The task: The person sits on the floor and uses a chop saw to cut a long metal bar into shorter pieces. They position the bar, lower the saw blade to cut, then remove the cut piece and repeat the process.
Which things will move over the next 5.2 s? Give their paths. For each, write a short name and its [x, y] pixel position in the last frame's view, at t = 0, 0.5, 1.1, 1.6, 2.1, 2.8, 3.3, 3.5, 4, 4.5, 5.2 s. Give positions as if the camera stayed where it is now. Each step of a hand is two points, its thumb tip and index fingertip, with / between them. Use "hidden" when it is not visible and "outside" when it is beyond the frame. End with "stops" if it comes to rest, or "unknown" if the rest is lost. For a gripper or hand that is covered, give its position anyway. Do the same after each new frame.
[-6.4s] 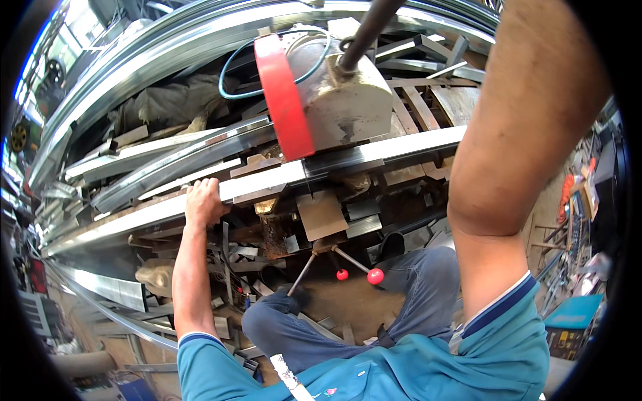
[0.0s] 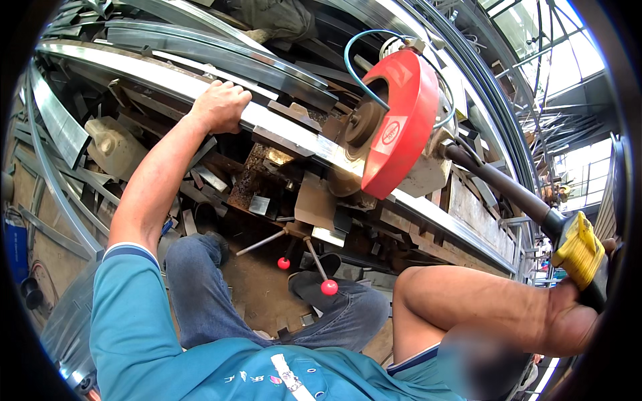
chop saw head with red guard and lever: hidden hidden [401, 141] [403, 144] [402, 144] [401, 144] [402, 145] [400, 144] [401, 144] [410, 124] [432, 86]

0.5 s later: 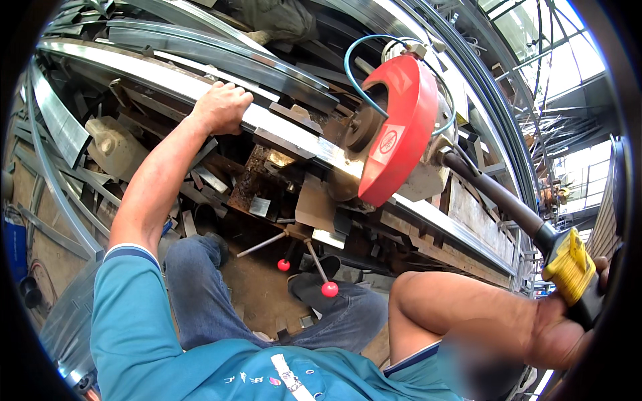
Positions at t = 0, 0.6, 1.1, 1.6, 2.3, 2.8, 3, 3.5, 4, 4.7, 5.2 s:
chop saw head with red guard and lever: hidden [402, 144] [404, 147] [403, 147] [402, 147] [403, 148] [401, 147] [402, 147] [410, 127] [431, 89] [429, 97]
long silver metal bar: [196, 90] [192, 93] [197, 90] [196, 90] [196, 90] [198, 89] [197, 89] [194, 88] [185, 88] [189, 87] [180, 91]
lit cigarette: [291, 379] [291, 379] [291, 379] [291, 379] [291, 379] [291, 379] [291, 379] [291, 379] [291, 379] [291, 379] outside

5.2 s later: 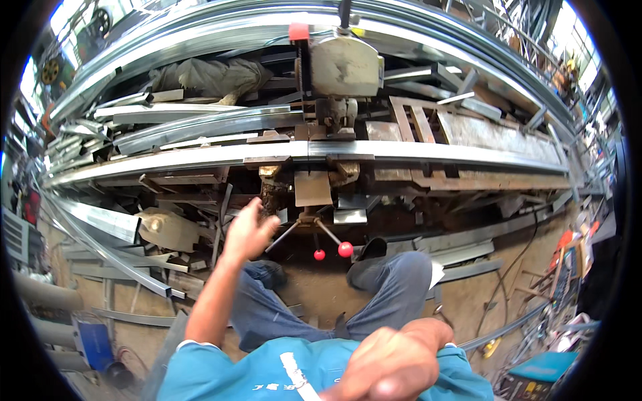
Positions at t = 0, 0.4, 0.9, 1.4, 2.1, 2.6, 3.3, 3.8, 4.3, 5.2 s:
shorter silver metal bar: [446, 152] [446, 152] [446, 152] [446, 152] [446, 152] [446, 152] [446, 152] [473, 152] [494, 154] [534, 258]
lit cigarette: [299, 378] [302, 385] [316, 228] [344, 208] [321, 216] [244, 261] [328, 347] [338, 348] stops
left hand: [276, 221]/[257, 203] [283, 239]/[273, 244] [283, 240]/[276, 244] [291, 230]/[271, 200] [288, 239]/[276, 240] [319, 229]/[325, 235] [345, 194]/[339, 173] [357, 168]/[355, 140] [371, 151]/[372, 129] [174, 279]/[161, 224]
right hand: [357, 383]/[368, 379] outside [330, 247]/[332, 213] [355, 236]/[361, 204] [334, 245]/[342, 204] [255, 290]/[248, 247] [497, 339]/[519, 303] [432, 170]/[438, 161] [443, 158]/[435, 150] [472, 274]/[464, 242]

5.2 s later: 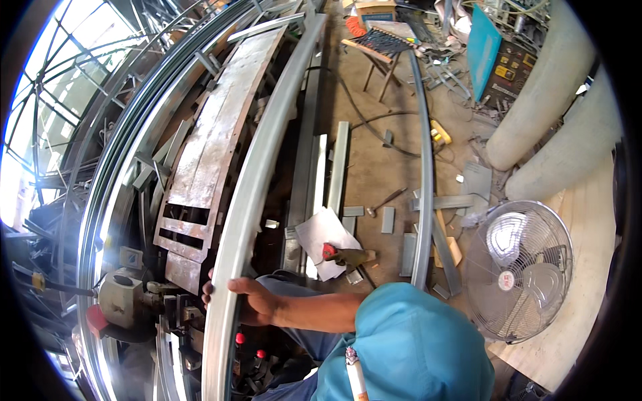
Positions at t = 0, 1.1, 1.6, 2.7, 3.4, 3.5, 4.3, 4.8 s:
long silver metal bar: [178, 371] [178, 371] [178, 371] outside [190, 381] [192, 382] [201, 361] [189, 336]
shorter silver metal bar: [256, 165] [390, 164] [417, 185] [322, 198] stops
left hand: outside [371, 253]/[345, 241] [315, 297]/[301, 276] [192, 388]/[202, 379] [190, 380]/[203, 371] [189, 390]/[199, 381] [190, 393]/[195, 386] [191, 396]/[198, 386]
right hand: [230, 286]/[208, 280] [372, 182]/[366, 186] [409, 236]/[408, 238] [183, 275]/[177, 263] [192, 268]/[189, 256] [193, 270]/[190, 259] [191, 288]/[196, 277] [187, 288]/[195, 272]

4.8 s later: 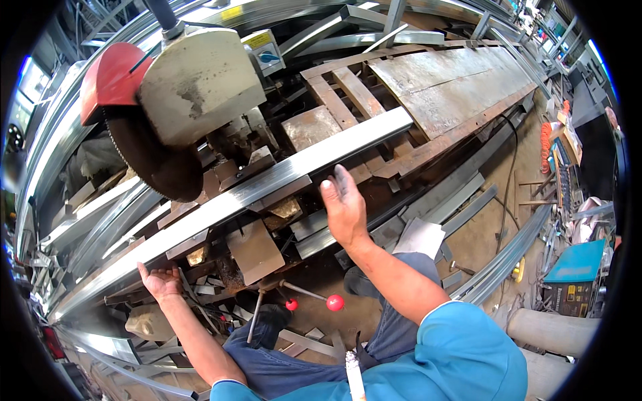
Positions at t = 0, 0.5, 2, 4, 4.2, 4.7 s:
long silver metal bar: [221, 209] [264, 184] [329, 150] [359, 132] [345, 129] [350, 129]
left hand: [136, 261]/[153, 252] [137, 260]/[155, 250] [150, 248]/[165, 237] [146, 256]/[160, 247] [141, 254]/[150, 249] [151, 247]/[164, 239]
right hand: [326, 181]/[338, 167] [332, 175]/[348, 161] [338, 162]/[358, 151] [340, 153]/[365, 141] unknown

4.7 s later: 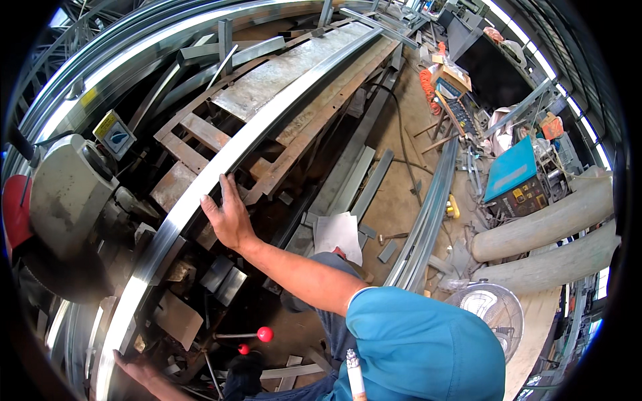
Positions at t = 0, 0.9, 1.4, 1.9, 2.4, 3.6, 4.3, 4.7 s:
long silver metal bar: [219, 167] [217, 164] [222, 161] [201, 196] [177, 236] [175, 225] [151, 262] [151, 254]
vise handwheel with red knobs: [210, 342] [210, 342] [210, 342] [210, 342] [210, 342] [219, 328] [215, 319] [216, 310]
left hand: [111, 350]/[118, 339] [108, 358]/[110, 345] [108, 351]/[112, 339] [107, 373]/[102, 341] [114, 376]/[108, 342] [263, 309]/[255, 298] [233, 354]/[230, 348] [232, 350]/[230, 349]

